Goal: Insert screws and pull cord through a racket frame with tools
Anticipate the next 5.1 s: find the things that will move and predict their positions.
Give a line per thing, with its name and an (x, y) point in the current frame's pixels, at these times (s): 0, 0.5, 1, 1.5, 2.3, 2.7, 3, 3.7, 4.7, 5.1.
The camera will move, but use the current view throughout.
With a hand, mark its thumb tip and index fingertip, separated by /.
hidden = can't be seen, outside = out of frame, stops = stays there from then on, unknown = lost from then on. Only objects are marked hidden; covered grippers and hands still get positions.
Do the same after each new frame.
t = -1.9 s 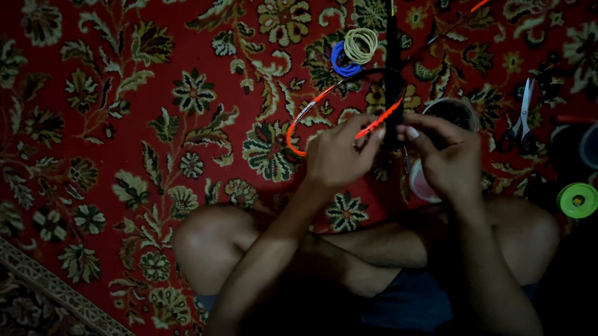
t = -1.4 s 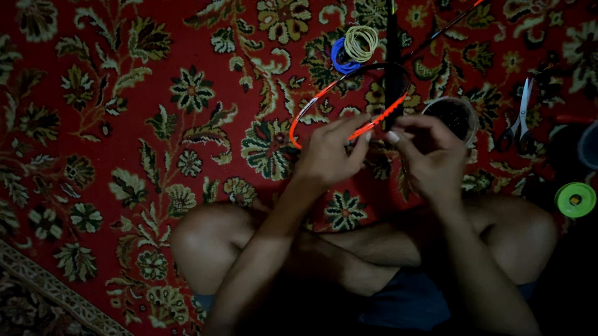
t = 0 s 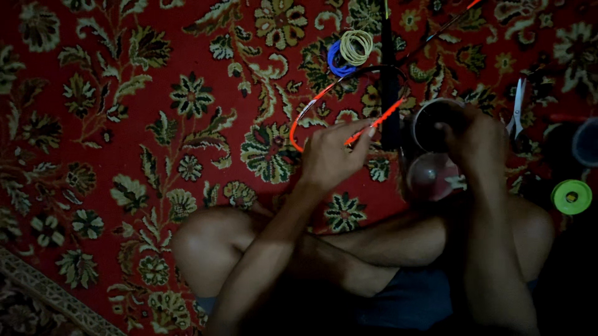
orange and black badminton racket frame: (349, 109) (350, 107) (369, 96) (373, 106) (371, 118) (375, 116) (375, 115) (365, 119) (355, 121) (354, 118)
left hand: (368, 132)/(372, 121) (366, 136)/(371, 112) (362, 135)/(361, 115) (363, 147)/(366, 136) (355, 146)/(348, 146) (360, 143)/(354, 139) (363, 140)/(359, 137) (366, 145)/(368, 133) (359, 144)/(366, 137) (355, 147)/(365, 140)
right hand: (439, 126)/(449, 105) (444, 121)/(448, 119) (395, 131)/(394, 127) (368, 144)/(364, 141) (398, 121)/(395, 119) (408, 120)/(403, 116) (399, 128)/(397, 123) (389, 141)/(392, 132) (369, 141)/(376, 142) (366, 145)/(373, 143)

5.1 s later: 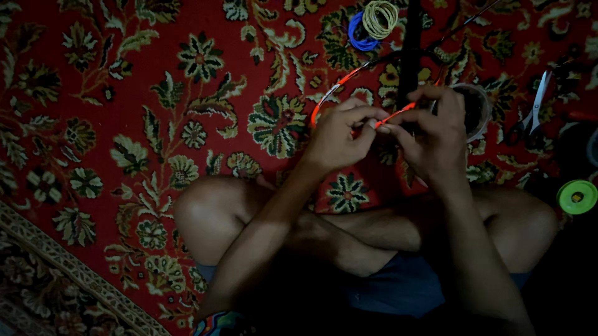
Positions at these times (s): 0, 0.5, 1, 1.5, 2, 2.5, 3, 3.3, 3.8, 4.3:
orange and black badminton racket frame: (377, 93) (375, 95) (376, 93) (377, 89) (379, 91) (377, 95) (391, 82) (381, 65) (404, 60) (400, 63)
left hand: (373, 124)/(385, 117) (384, 124)/(385, 116) (385, 118)/(383, 116) (382, 116)/(382, 115) (380, 125)/(388, 108) (379, 136)/(392, 121) (385, 116)/(387, 93) (370, 103)/(369, 77) (385, 122)/(399, 90) (396, 126)/(411, 103)
right hand: (385, 123)/(393, 121) (445, 100)/(461, 86) (460, 117)/(461, 107) (434, 110)/(434, 101) (392, 120)/(398, 115) (393, 125)/(410, 108) (449, 104)/(467, 87) (454, 116)/(458, 114) (462, 102)/(460, 108) (426, 124)/(430, 114)

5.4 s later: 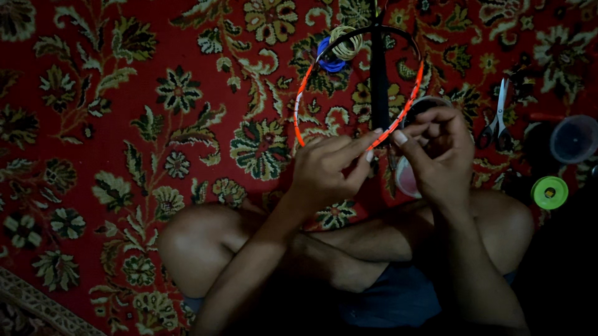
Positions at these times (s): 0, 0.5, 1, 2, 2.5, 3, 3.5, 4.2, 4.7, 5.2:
orange and black badminton racket frame: (359, 91) (361, 97) (367, 88) (372, 92) (355, 89) (353, 89) stops
left hand: (366, 152)/(380, 131) (367, 157)/(382, 133) (378, 148)/(378, 126) (361, 168)/(385, 140) (352, 148)/(365, 133) (349, 146)/(361, 130) (353, 148)/(364, 133) (354, 157)/(371, 137) (351, 161)/(374, 136) (355, 153)/(367, 137)
right hand: (397, 132)/(419, 116) (390, 134)/(417, 125) (397, 147)/(411, 124) (377, 159)/(408, 138) (432, 126)/(437, 119) (416, 122)/(424, 112) (436, 112)/(437, 109) (367, 158)/(373, 148) (367, 157)/(373, 148) (388, 145)/(388, 133)

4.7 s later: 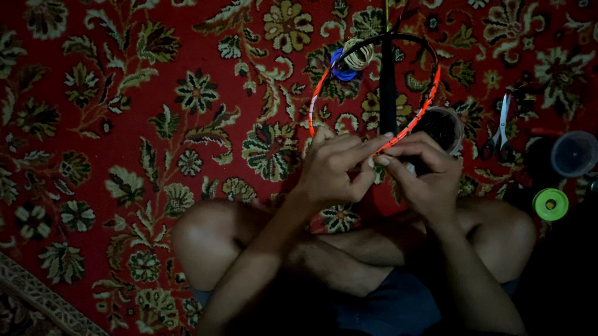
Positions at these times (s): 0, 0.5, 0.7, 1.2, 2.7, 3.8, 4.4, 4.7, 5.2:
orange and black badminton racket frame: (375, 97) (372, 96) (373, 95) (374, 99) (384, 105) (392, 102) stops
left hand: (367, 160)/(390, 137) (371, 152)/(384, 136) (372, 147)/(385, 133) (369, 164)/(389, 141) (372, 165)/(389, 147) (381, 160)/(381, 154) (381, 156)/(379, 154) stops
right hand: (381, 157)/(387, 149) (401, 146)/(403, 135) (400, 152)/(396, 138) (386, 158)/(415, 131) (390, 176)/(383, 175) (393, 157)/(388, 151) (402, 159)/(397, 146) stops

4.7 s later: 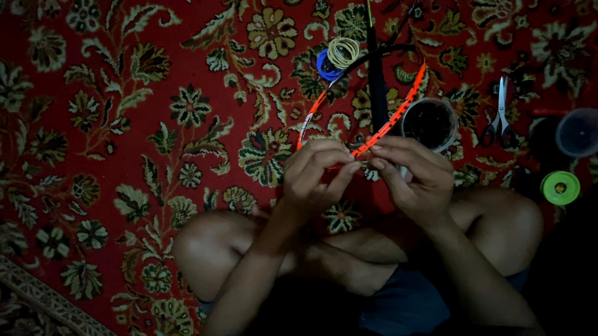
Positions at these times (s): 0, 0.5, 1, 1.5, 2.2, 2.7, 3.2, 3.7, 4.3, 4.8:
orange and black badminton racket frame: (362, 105) (363, 104) (351, 111) (348, 112) (353, 113) (348, 111) (339, 109) stops
left hand: (357, 159)/(353, 157) (361, 161)/(354, 160) (351, 159)/(356, 146) (346, 164)/(357, 151) (345, 168)/(363, 154) (348, 163)/(354, 152) (342, 159)/(344, 144) (341, 160)/(343, 146) (345, 166)/(348, 149) (341, 157)/(342, 146)
right hand: (378, 159)/(373, 148) (376, 159)/(369, 148) (369, 167)/(371, 163) (358, 165)/(361, 161) (351, 171)/(356, 164) (427, 113)/(431, 105) (428, 121)/(430, 119) (413, 147)/(412, 135) (358, 164)/(361, 158) (376, 149)/(380, 147)

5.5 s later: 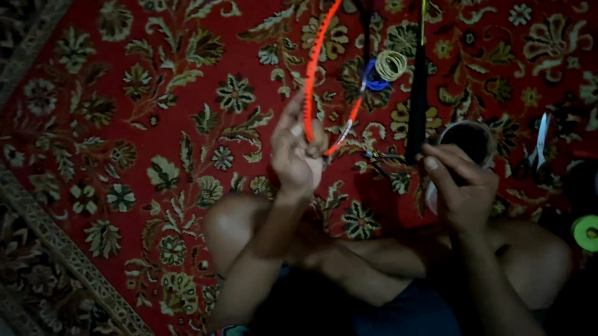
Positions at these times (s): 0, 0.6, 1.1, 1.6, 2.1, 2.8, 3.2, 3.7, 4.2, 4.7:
orange and black badminton racket frame: (336, 73) (373, 84) (382, 94) (381, 93) (380, 98) (370, 94) (375, 95) (379, 96) (355, 85) (345, 74)
left hand: (298, 127)/(307, 92) (392, 152)/(396, 119) (406, 159)/(416, 132) (405, 157)/(416, 133) (404, 163)/(415, 142) (397, 155)/(407, 136) (396, 160)/(410, 139) (393, 165)/(413, 141) (369, 153)/(367, 127) (359, 149)/(353, 120)
right hand: (430, 160)/(427, 148) (420, 173)/(428, 166) (411, 155)/(416, 147) (413, 154)/(418, 146) (412, 155)/(418, 150) (417, 161)/(421, 151) (407, 162)/(409, 158) (405, 164)/(407, 159) (445, 137)/(453, 128) (459, 148)/(476, 147)

